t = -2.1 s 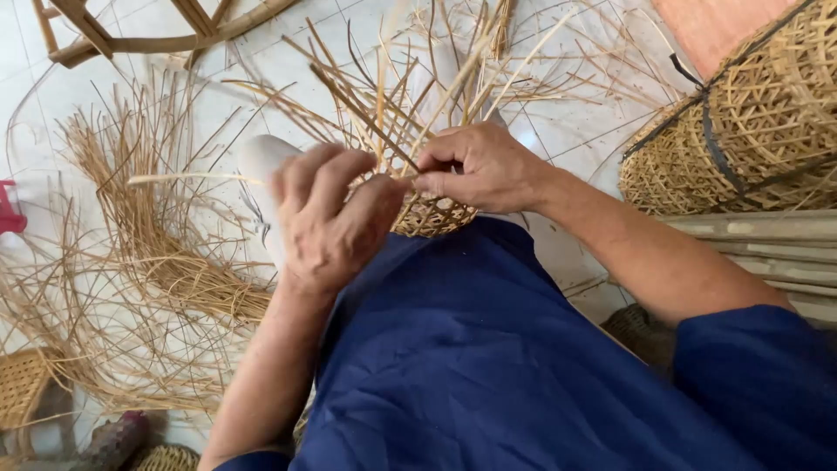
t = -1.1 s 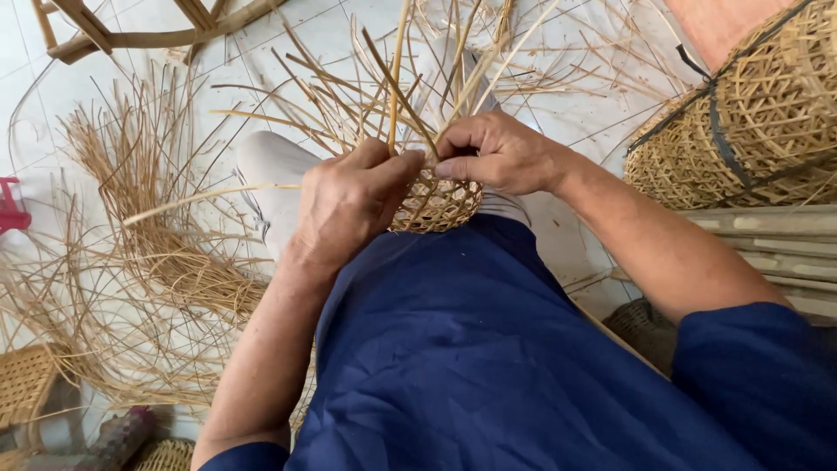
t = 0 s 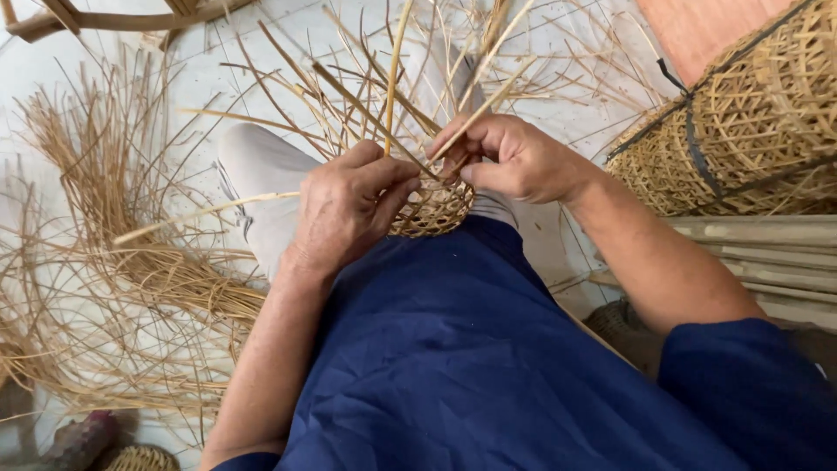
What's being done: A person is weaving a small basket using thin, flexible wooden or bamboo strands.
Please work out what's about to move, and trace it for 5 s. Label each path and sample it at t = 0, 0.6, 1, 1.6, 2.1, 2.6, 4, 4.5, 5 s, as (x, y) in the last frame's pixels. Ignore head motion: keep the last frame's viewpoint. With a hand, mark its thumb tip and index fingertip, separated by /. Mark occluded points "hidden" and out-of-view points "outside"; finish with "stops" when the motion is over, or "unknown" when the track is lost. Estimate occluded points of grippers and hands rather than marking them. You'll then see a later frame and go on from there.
small unfinished woven basket: (429, 196) (430, 198) (425, 199) (418, 203) (416, 204) (414, 209) (418, 200) (420, 199) (413, 203)
long pale bamboo weaving strand: (262, 198) (251, 198) (245, 201) (242, 207) (241, 204) (241, 206) (240, 212) (239, 208) (237, 201)
left hand: (414, 179)/(416, 177) (414, 177)/(418, 185) (409, 176)/(410, 174) (402, 172)/(402, 178) (405, 177)/(399, 185) (405, 179)/(393, 188) (409, 177)/(413, 175) (410, 175)/(412, 175) (402, 175)/(396, 182)
right hand: (457, 177)/(422, 152) (451, 157)/(441, 159) (411, 137)/(419, 136) (398, 170)/(386, 136) (396, 137)/(385, 139) (391, 161)/(393, 165) (442, 156)/(431, 138) (449, 188)/(442, 174) (414, 187)/(402, 164)

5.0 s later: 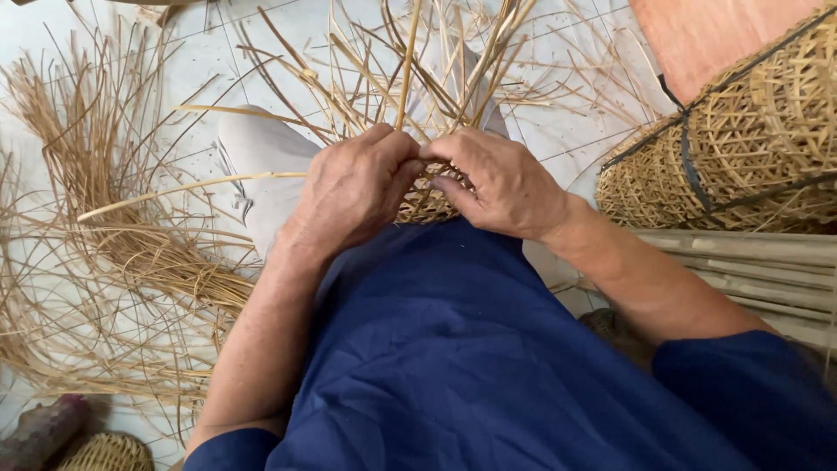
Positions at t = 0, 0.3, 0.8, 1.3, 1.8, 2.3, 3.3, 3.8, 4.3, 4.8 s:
small unfinished woven basket: (426, 190) (430, 189) (430, 190) (427, 188) (429, 188) (423, 189) (421, 188) (420, 187) (424, 187) (413, 176)
long pale bamboo weaving strand: (249, 175) (263, 176) (258, 183) (257, 181) (263, 169) (262, 176) (302, 275) (238, 289) (229, 373) (322, 95)
left hand: (417, 161)/(410, 168) (423, 162)/(418, 168) (424, 166)/(417, 170) (419, 165)/(421, 161) (417, 169)/(417, 167) (414, 174)/(408, 168) (413, 157)/(438, 140) (415, 146)/(390, 141) (374, 203)/(361, 210) (380, 248)/(376, 228)
right hand: (428, 174)/(419, 149) (434, 173)/(430, 153) (440, 176)/(429, 155) (430, 183)/(425, 152) (436, 183)/(432, 152) (430, 192)/(433, 168) (434, 151)/(442, 167) (427, 160)/(434, 165) (429, 160)/(433, 171) (439, 145)/(440, 156)

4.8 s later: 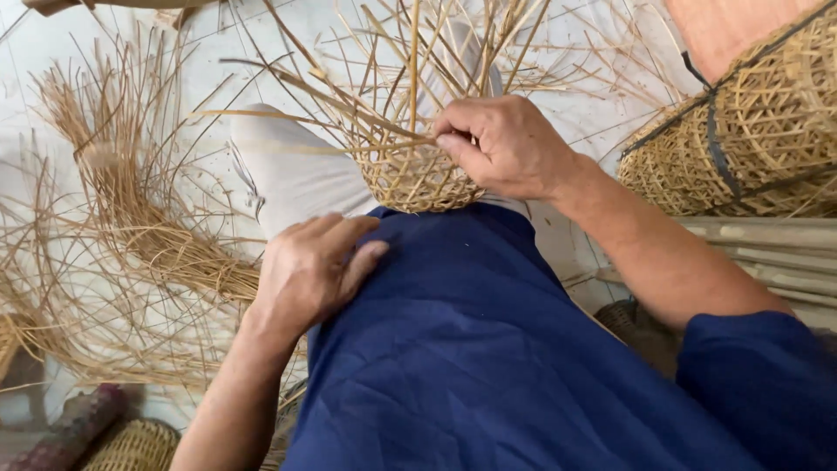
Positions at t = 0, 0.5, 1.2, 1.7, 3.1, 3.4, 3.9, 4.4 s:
small unfinished woven basket: (416, 170) (425, 176) (418, 176) (423, 170) (451, 182) stops
long pale bamboo weaving strand: (320, 92) (283, 230) (268, 171) (218, 161) (279, 212) (295, 198) (297, 195) (301, 189)
left hand: (383, 244)/(380, 223) (390, 168)/(400, 132) (393, 234)/(383, 236) (373, 91)/(368, 39) (435, 159)/(432, 159) (443, 158)/(441, 162) (426, 168)/(433, 171) (434, 159)/(437, 155)
right hand: (441, 137)/(443, 149) (437, 145)/(441, 151) (438, 149)/(442, 161) (439, 162)/(452, 167) (447, 151)/(458, 156) (459, 160)/(466, 166) (451, 186)/(463, 165) (465, 179)/(456, 150)

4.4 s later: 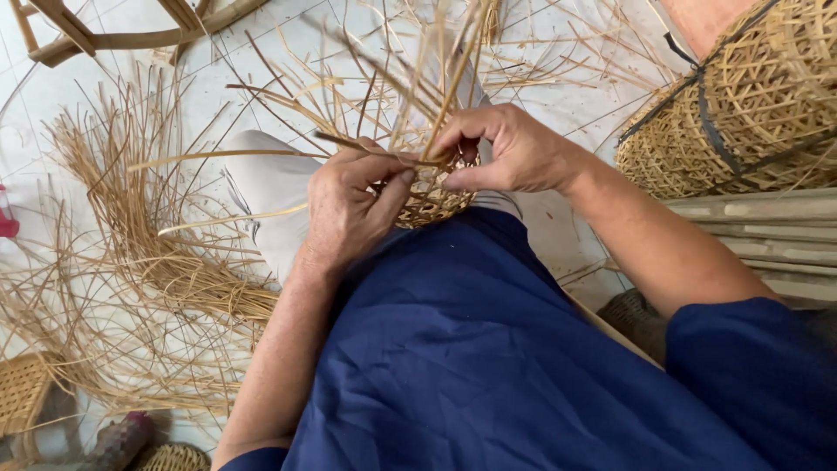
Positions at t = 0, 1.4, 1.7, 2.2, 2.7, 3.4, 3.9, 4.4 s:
left hand: (410, 170)/(412, 166) (414, 169)/(418, 168) (412, 167)/(404, 180) (411, 178)/(418, 165) (409, 168)/(416, 158) (416, 171)/(415, 167) (406, 178)/(394, 157) (413, 182)/(405, 158)
right hand: (443, 186)/(431, 159) (405, 163)/(397, 118) (389, 155)/(383, 135) (405, 136)/(407, 122) (413, 141)/(402, 143) (449, 143)/(450, 157) (433, 153)/(449, 164) (442, 173)/(448, 183)

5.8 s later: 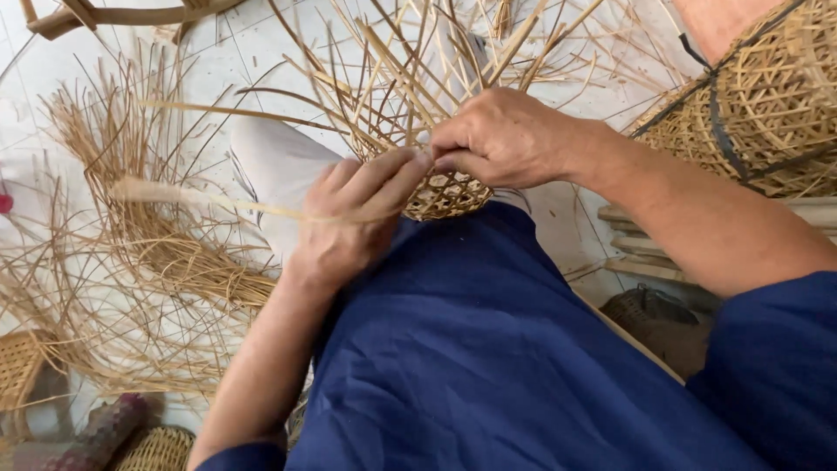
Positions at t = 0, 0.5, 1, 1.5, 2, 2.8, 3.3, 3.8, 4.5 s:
small unfinished woven basket: (439, 183) (433, 184) (428, 185) (428, 186) (428, 183) (413, 179) (412, 179) (413, 175) (420, 177)
long pale bamboo weaving strand: (275, 211) (253, 304) (252, 308) (246, 313) (248, 333) (262, 330) (262, 311) (288, 363) (252, 202)
left hand: (405, 190)/(427, 163) (427, 162)/(405, 150) (422, 158)/(394, 139) (415, 157)/(393, 144) (400, 146)/(373, 168) (317, 186)/(332, 187) (321, 170)/(320, 163) (319, 220)/(326, 233) (368, 94)/(356, 100)
right hand: (430, 162)/(441, 171) (432, 168)/(439, 173) (421, 170)/(436, 169) (421, 173)/(446, 171) (424, 174)/(434, 175) (421, 176)/(440, 178) (418, 178)/(442, 175) (422, 175)/(432, 180) (442, 180)/(457, 184)

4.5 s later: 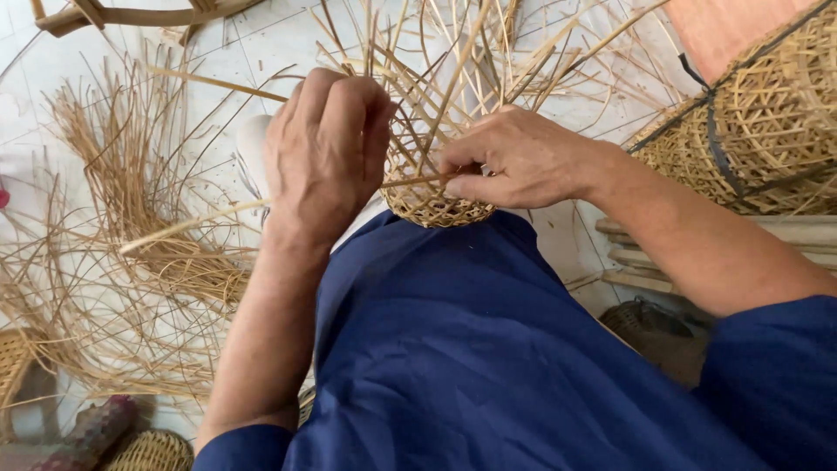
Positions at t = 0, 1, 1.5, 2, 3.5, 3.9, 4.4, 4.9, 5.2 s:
small unfinished woven basket: (429, 183) (448, 195) (453, 197) (456, 196) (451, 200) (449, 193) (449, 188) (449, 190) (438, 202)
long pale bamboo weaving strand: (262, 203) (285, 153) (284, 182) (302, 171) (299, 175) (292, 176) (280, 178) stops
left hand: (384, 101)/(372, 106) (427, 169)/(429, 156) (416, 165)/(408, 175) (436, 171)/(434, 179) (438, 174)/(435, 173) (427, 170)/(432, 165) (422, 170)/(431, 162) (433, 166)/(431, 168) (433, 170)/(425, 170)
right hand: (451, 187)/(465, 191) (455, 179)/(454, 179) (449, 180)/(450, 178) (460, 183)/(465, 197) (443, 182)/(447, 189) (456, 158)/(438, 149) (490, 151)/(475, 114) (487, 149)/(463, 123) (429, 156)/(405, 133)

